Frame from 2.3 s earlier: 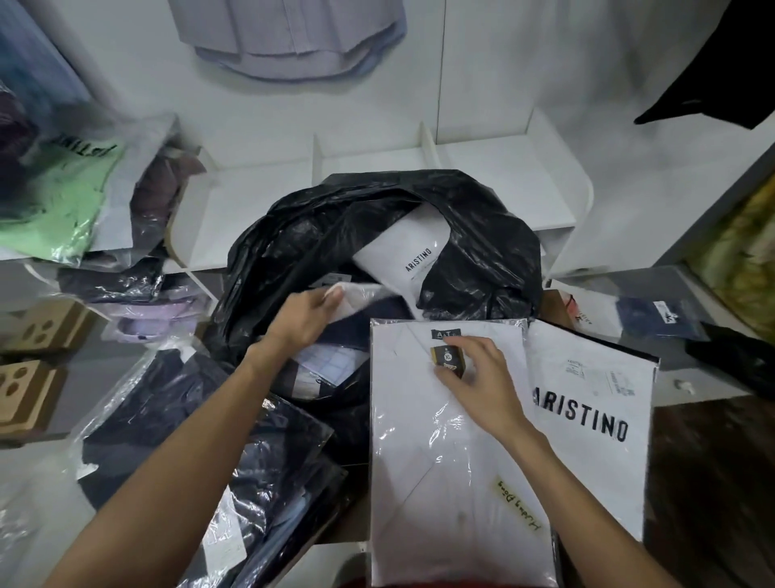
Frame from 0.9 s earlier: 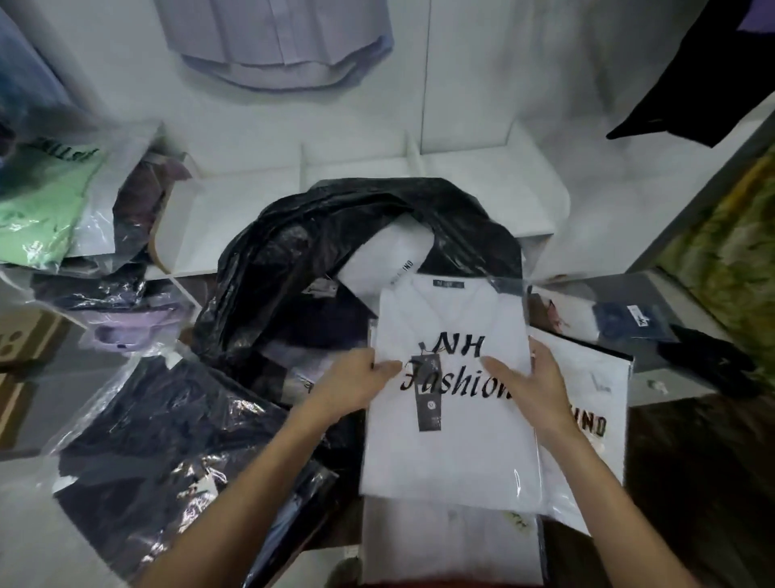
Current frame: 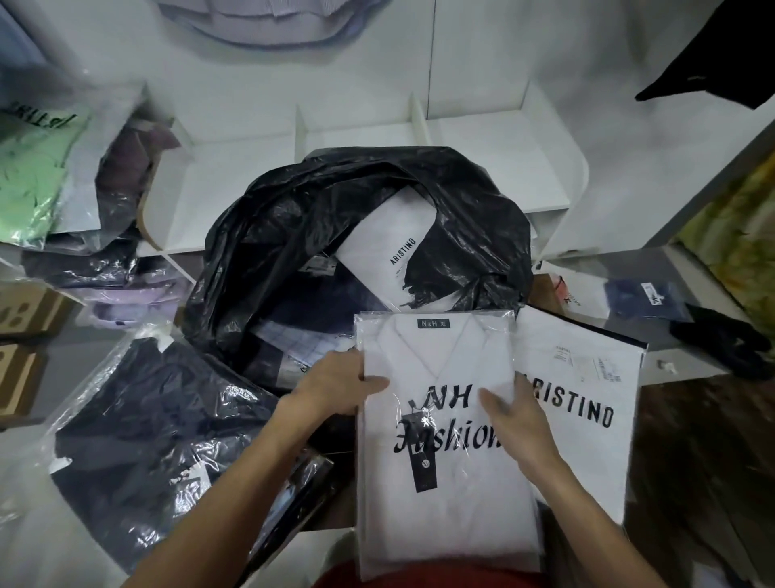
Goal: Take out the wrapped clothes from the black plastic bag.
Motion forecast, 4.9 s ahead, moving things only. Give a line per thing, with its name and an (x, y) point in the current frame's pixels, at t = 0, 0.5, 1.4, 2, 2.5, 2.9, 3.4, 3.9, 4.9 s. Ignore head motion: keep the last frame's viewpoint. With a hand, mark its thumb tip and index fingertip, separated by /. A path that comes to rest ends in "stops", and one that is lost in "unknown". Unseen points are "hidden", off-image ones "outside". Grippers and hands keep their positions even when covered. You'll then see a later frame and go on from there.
white NH Fashion shirt in clear wrap: (446, 436) (433, 414) stops
dark blue Aristino shirt in clear wrap: (317, 306) (314, 297) (318, 182) (301, 201) (327, 184) (267, 188) (109, 414) (166, 462) (172, 449)
light blue checked polo in clear wrap: (297, 349) (297, 349) (297, 349) (297, 349) (297, 349) (297, 349) (297, 349) (297, 349) (305, 313)
left hand: (384, 376)/(361, 377) (358, 338)/(373, 307) (220, 78)/(284, 106) (251, 120)/(274, 126) (306, 175)/(270, 106) (222, 175)/(221, 154) (66, 397)/(6, 378) (123, 462)/(55, 462) (335, 361)/(353, 340)
right hand: (482, 391)/(496, 373) (398, 301)/(389, 286) (383, 184)/(384, 163) (391, 145)/(429, 114) (349, 133)/(345, 113) (354, 168)/(352, 130) (201, 335)/(187, 309) (210, 400)/(207, 369) (370, 303)/(373, 317)

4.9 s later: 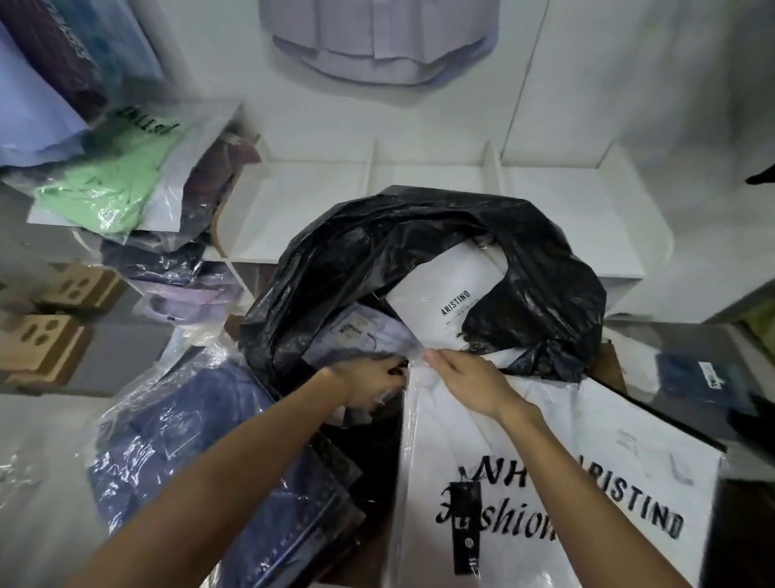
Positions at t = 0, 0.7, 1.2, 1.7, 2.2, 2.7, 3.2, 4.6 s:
light blue checked polo in clear wrap: (361, 349) (410, 292) (453, 283) (474, 303) (474, 294) (183, 454) (194, 507) (222, 513)
grey Aristino polo in clear wrap: hidden (354, 394) (354, 394) (354, 394) (354, 394) (354, 394) (354, 394) (365, 287)
left hand: (377, 400)/(398, 381) (382, 242)/(394, 249) (414, 221)/(416, 226) (477, 184)/(508, 219) (402, 261)/(418, 249) (123, 394)/(108, 349) (152, 435)/(106, 397) (353, 215)/(369, 212)
right hand: (428, 350)/(426, 363) (449, 346)/(464, 304) (506, 238)/(527, 245) (436, 275)/(455, 233) (526, 221)/(532, 194) (261, 375)/(276, 289) (295, 393)/(297, 370) (419, 337)/(409, 315)

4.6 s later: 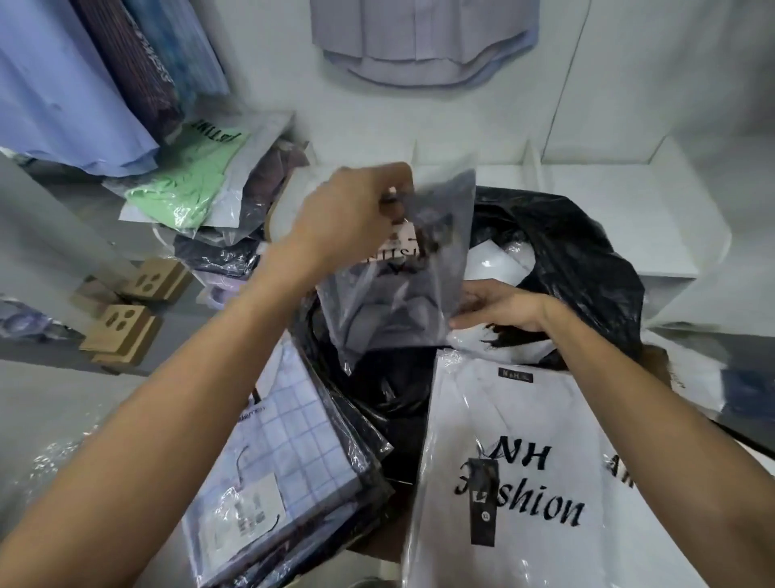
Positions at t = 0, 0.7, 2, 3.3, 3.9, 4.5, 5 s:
grey Aristino polo in clear wrap: (397, 273) (424, 238) (322, 148) (298, 421) stops
white Aristino pack with black header: (490, 276) (490, 276) (490, 276) (471, 290) (479, 297) (511, 236) (579, 168)
left hand: (387, 204)/(402, 202) (351, 206)/(357, 202) (298, 129)/(290, 114) (432, 312)/(434, 293) (526, 331)/(554, 294) (510, 201)/(506, 175) (452, 225)/(479, 176)
right hand: (449, 324)/(440, 305) (493, 255)/(498, 232) (408, 201)/(408, 175) (459, 309)/(463, 285) (575, 296)/(565, 273) (585, 267)/(578, 245) (638, 218)/(637, 195)

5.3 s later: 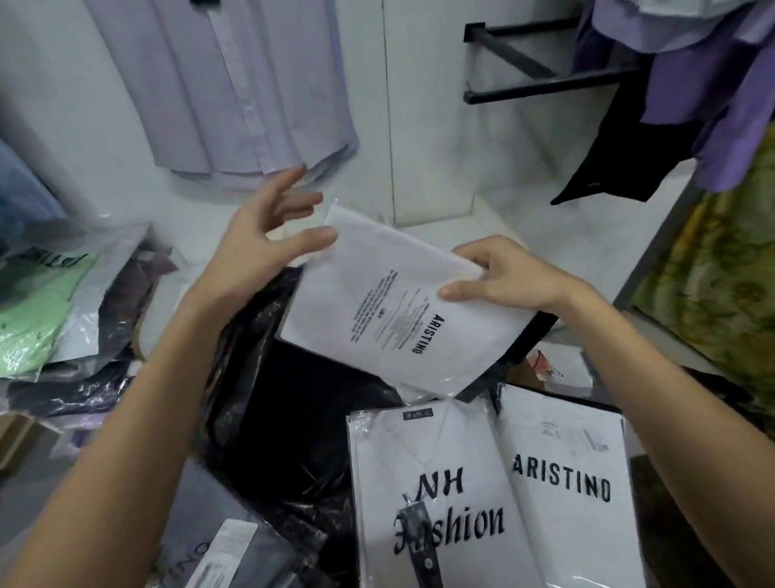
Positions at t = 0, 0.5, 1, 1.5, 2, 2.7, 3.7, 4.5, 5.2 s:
white Aristino pack with black header: (406, 303) (410, 300) (413, 373) (433, 336) (457, 250) (583, 482) (573, 468) stops
white Aristino T-shirt in loose clear wrap: (414, 392) (414, 392) (414, 392) (414, 392) (414, 392) (414, 392) (415, 329) (383, 311) (435, 319)
left hand: (335, 230)/(309, 174) (267, 227)/(347, 270) (455, 303)/(466, 295) (391, 262)/(394, 260) (414, 269)/(404, 257) (532, 451)/(533, 430) (395, 352)/(388, 360) (358, 284)/(357, 274) (381, 317)/(373, 299)
right hand: (442, 291)/(440, 280) (495, 258)/(500, 248) (461, 279)/(453, 266) (462, 246)/(438, 228) (506, 253)/(501, 234) (606, 460)/(632, 443) (410, 362)/(415, 332) (390, 329)/(415, 272) (468, 281)/(452, 277)

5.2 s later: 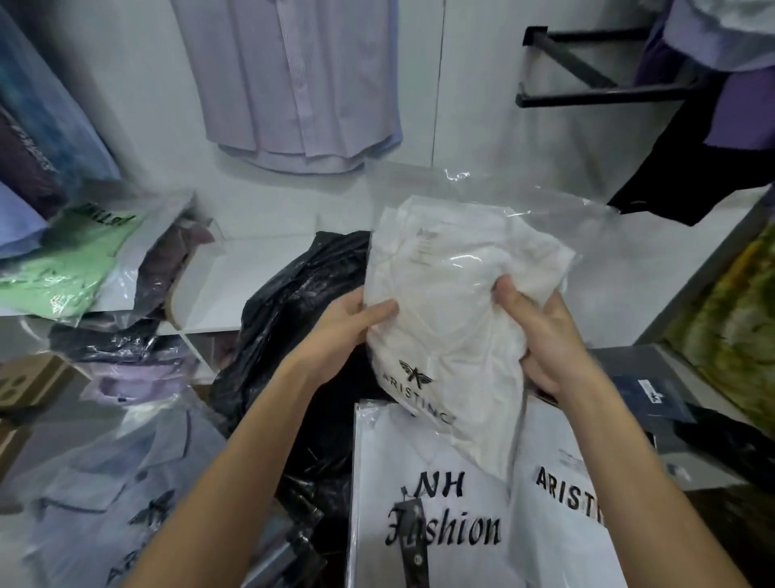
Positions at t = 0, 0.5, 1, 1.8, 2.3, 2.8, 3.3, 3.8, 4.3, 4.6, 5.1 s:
white Aristino T-shirt in loose clear wrap: (460, 315) (467, 346) (598, 503) (584, 508) (584, 508) (584, 508) (584, 508) (584, 508) (584, 508) (584, 508) hidden
white Aristino pack with black header: hidden hidden (430, 343) (427, 341) (410, 318) (380, 273) (393, 288) (418, 279) (512, 373) (583, 485) (589, 499)
left hand: (404, 309)/(398, 292) (425, 319)/(424, 310) (547, 457)/(535, 416) (415, 351)/(399, 353) (394, 330)/(397, 322) (338, 277)/(339, 264) (390, 308)/(397, 283) (389, 276)/(373, 239) (466, 345)/(460, 335) (528, 450)/(521, 423) (493, 405)/(492, 403)
right hand: (497, 284)/(480, 278) (517, 360)/(523, 340) (635, 483)/(637, 478) (484, 400)/(493, 374) (429, 343)/(445, 316) (438, 304)/(435, 291) (392, 302)/(412, 271) (449, 293)/(449, 275) (567, 362)/(570, 355) (626, 464)/(642, 458) (573, 458)/(596, 440)

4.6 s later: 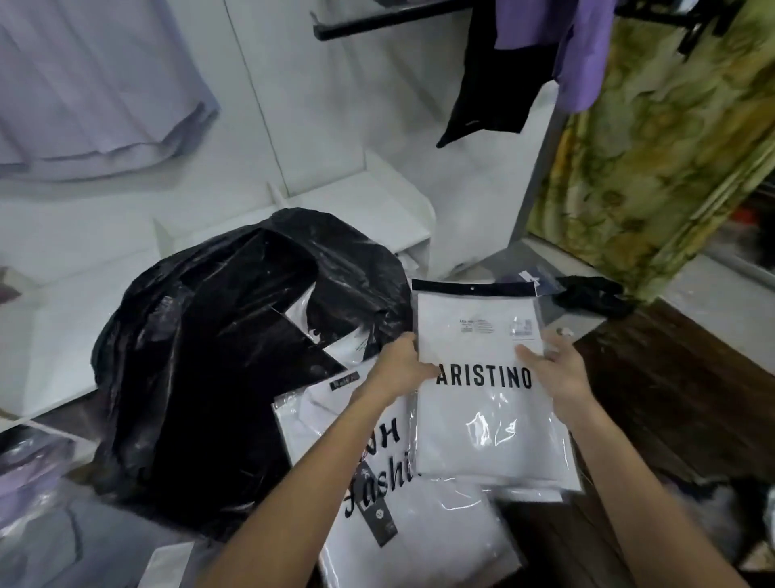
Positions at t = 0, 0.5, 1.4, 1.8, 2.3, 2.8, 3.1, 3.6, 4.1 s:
white Aristino pack with black header: (327, 333) (327, 333) (326, 325) (315, 303) (256, 307) (238, 286) (264, 274) (310, 275) (462, 359)
left hand: (440, 375)/(430, 352) (403, 348)/(401, 346) (301, 312)/(315, 316) (302, 304)/(303, 295) (212, 272)/(220, 264) (151, 258)/(166, 255) (224, 241)/(274, 241) (263, 280)/(254, 262) (417, 348)/(404, 326)
right hand: (516, 350)/(526, 339) (479, 363)/(492, 339) (348, 326)/(347, 297) (331, 317)/(341, 280) (300, 283)/(313, 249) (294, 271)/(315, 222) (236, 278)/(237, 230) (352, 233)/(344, 222) (486, 332)/(502, 315)

